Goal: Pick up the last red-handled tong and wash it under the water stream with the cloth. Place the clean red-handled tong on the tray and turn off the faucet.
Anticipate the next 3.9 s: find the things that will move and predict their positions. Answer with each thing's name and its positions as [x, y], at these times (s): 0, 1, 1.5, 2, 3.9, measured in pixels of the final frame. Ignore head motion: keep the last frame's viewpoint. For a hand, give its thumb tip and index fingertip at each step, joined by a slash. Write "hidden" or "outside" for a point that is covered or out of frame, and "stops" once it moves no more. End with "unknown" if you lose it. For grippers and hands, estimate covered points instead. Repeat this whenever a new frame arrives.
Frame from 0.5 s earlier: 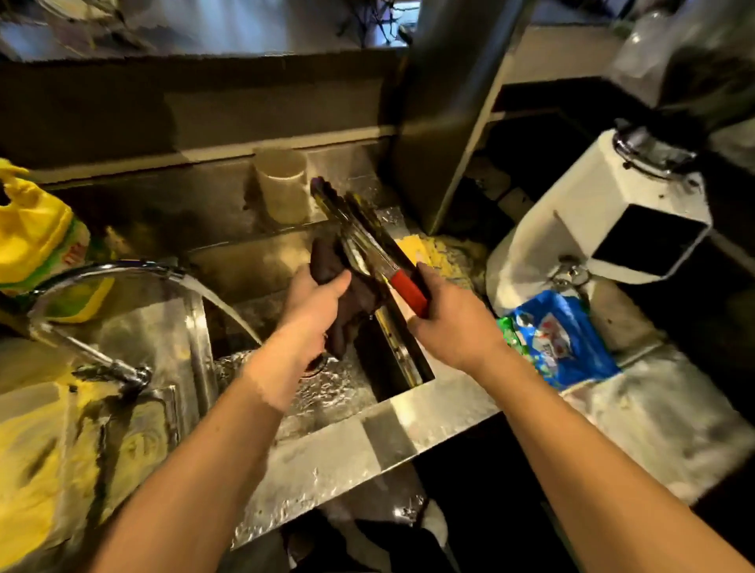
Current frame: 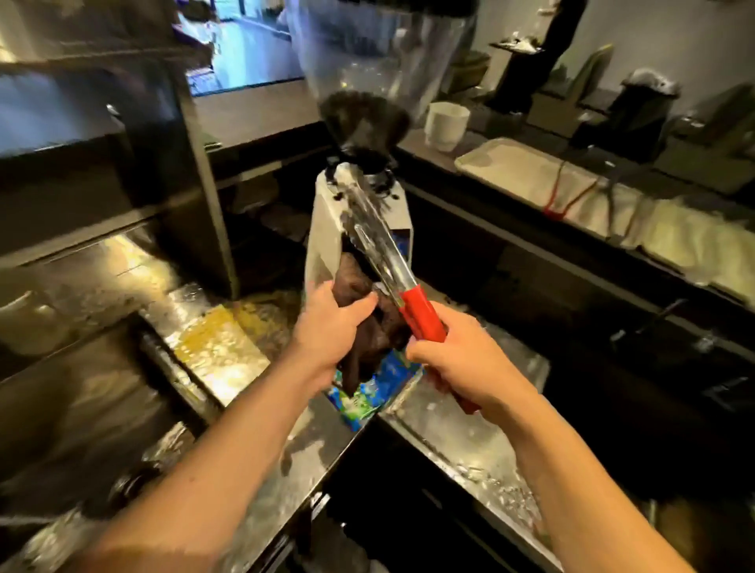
red-handled metal tongs: [395, 272] [533, 159] [528, 159] [538, 155] hidden
dark brown cloth: [366, 325] [488, 218] [487, 220] [429, 260] outside
left hand: [374, 299]/[371, 294] [496, 191]/[490, 191] [493, 192]/[485, 193] [429, 236]/[430, 236] outside
right hand: [410, 355]/[410, 341] [517, 174]/[524, 183] [502, 163]/[527, 166] [449, 218]/[454, 232] outside

